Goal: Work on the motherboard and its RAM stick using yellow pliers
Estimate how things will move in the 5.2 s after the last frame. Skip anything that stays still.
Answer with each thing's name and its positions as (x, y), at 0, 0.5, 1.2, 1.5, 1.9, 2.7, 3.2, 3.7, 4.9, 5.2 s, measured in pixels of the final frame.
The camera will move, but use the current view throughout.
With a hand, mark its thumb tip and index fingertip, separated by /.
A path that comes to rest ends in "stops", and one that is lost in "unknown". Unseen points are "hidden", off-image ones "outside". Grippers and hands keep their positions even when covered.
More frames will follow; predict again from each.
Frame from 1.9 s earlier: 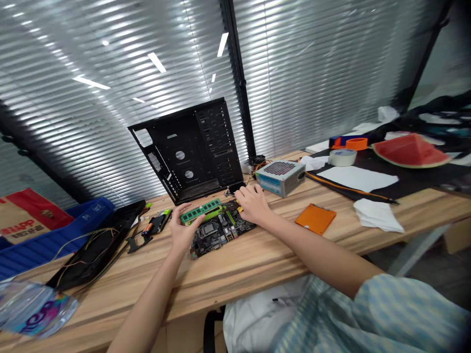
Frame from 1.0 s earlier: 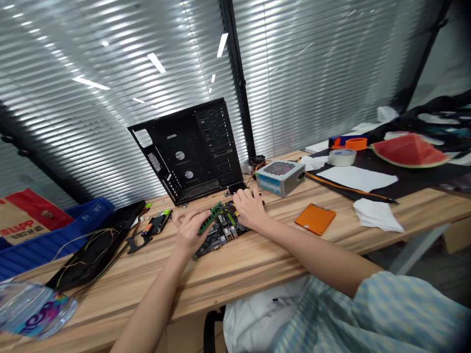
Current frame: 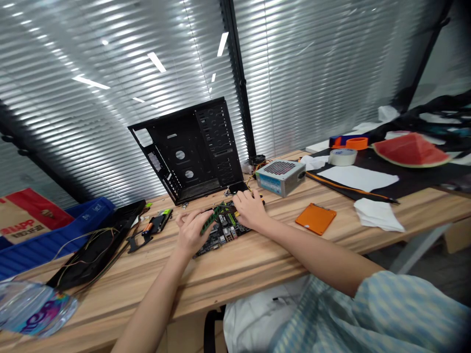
yellow-handled pliers: (236, 212) (236, 212) (236, 213) (236, 214) (234, 216) (233, 217) (233, 218) (232, 221) stops
left hand: (212, 221)/(214, 213) (212, 220)/(210, 211) (214, 223)/(212, 217) (212, 221)/(210, 215) (215, 222)/(214, 218) (216, 223)/(212, 212) (207, 220)/(208, 206) (207, 221)/(214, 211) stops
right hand: (241, 212)/(237, 203) (240, 211)/(237, 203) (239, 212)/(236, 203) (238, 213)/(235, 202) (237, 214)/(232, 202) (236, 214)/(231, 205) (234, 214)/(231, 208) (232, 218)/(228, 210) stops

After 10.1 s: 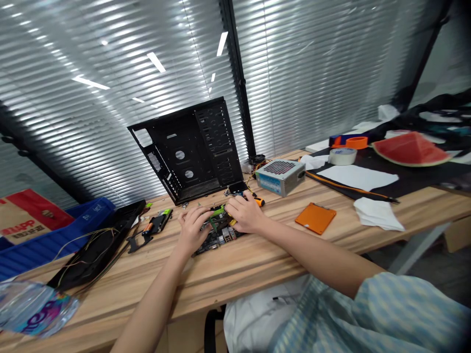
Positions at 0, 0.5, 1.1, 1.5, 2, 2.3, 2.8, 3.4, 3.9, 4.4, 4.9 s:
green RAM stick: (213, 225) (209, 225) (208, 223) (207, 216) (204, 212) (204, 213) (200, 220) stops
left hand: (208, 221)/(213, 213) (207, 220)/(211, 211) (205, 217)/(209, 211) (202, 215)/(206, 208) (199, 214)/(200, 206) (202, 214)/(202, 209) (193, 218)/(204, 215) (199, 216)/(204, 216) (200, 216)/(205, 219) (202, 217)/(207, 218) (200, 217)/(203, 211)

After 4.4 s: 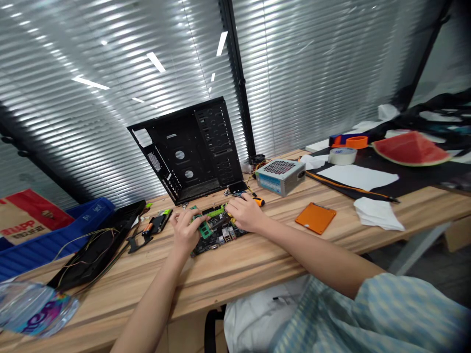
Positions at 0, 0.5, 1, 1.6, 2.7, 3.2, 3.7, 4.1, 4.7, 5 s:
green RAM stick: (202, 225) (202, 223) (204, 219) (204, 218) (206, 220) (209, 222) (209, 220) (210, 220) stops
left hand: (202, 217)/(206, 218) (200, 217)/(203, 211) (215, 232)/(191, 198) (216, 232)/(190, 198) (217, 238)/(198, 200) (219, 242)/(202, 202) (217, 246)/(200, 200) unknown
right hand: (234, 214)/(229, 212) (235, 214)/(228, 211) (235, 210)/(230, 208) (237, 209)/(231, 208) (237, 208)/(232, 203) stops

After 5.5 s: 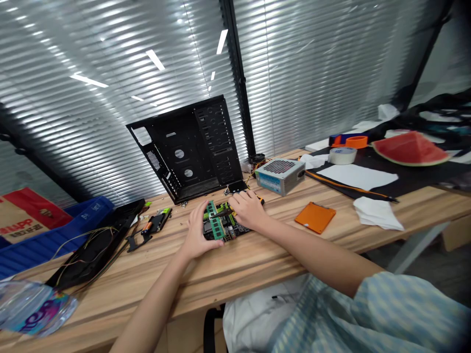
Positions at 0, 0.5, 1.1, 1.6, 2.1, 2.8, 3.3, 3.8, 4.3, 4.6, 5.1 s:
green RAM stick: (215, 221) (217, 221) (219, 222) (220, 221) (220, 221) (217, 219) (217, 219) (216, 220) (214, 219) (218, 218) (218, 192)
yellow-handled pliers: (232, 211) (231, 212) (231, 213) (232, 213) (232, 212) (232, 210) (232, 210) (232, 210) (232, 209) (234, 208) (234, 198)
left hand: (224, 244)/(209, 202) (228, 242)/(212, 203) (230, 243)/(214, 203) (229, 242)/(211, 202) (229, 241)/(209, 201) (226, 237)/(206, 200) (225, 237)/(208, 201) (207, 218)/(211, 217) (205, 216)/(208, 217) (208, 216)/(209, 214) (205, 215)/(195, 201)

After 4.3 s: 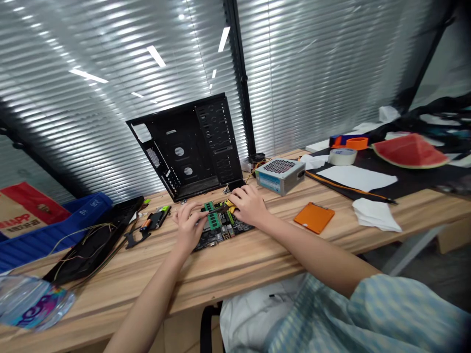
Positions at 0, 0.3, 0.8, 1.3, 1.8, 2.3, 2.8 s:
green RAM stick: (213, 217) (217, 216) (218, 190) (224, 167) (216, 198) (212, 201) (203, 207)
yellow-handled pliers: (231, 207) (233, 206) (233, 196) (237, 175) (230, 194) (226, 193) (208, 201)
left hand: (205, 214)/(207, 215) (207, 214)/(209, 212) (204, 212)/(195, 198) (199, 213)/(189, 201) (198, 218)/(195, 209) (198, 220)/(193, 212) (201, 221)/(184, 212)
right hand: (235, 206)/(231, 200) (237, 207)/(231, 197) (237, 206)/(239, 207) (237, 184)/(238, 183) (233, 196)/(233, 194) (228, 191)/(230, 190) (203, 200)/(209, 197)

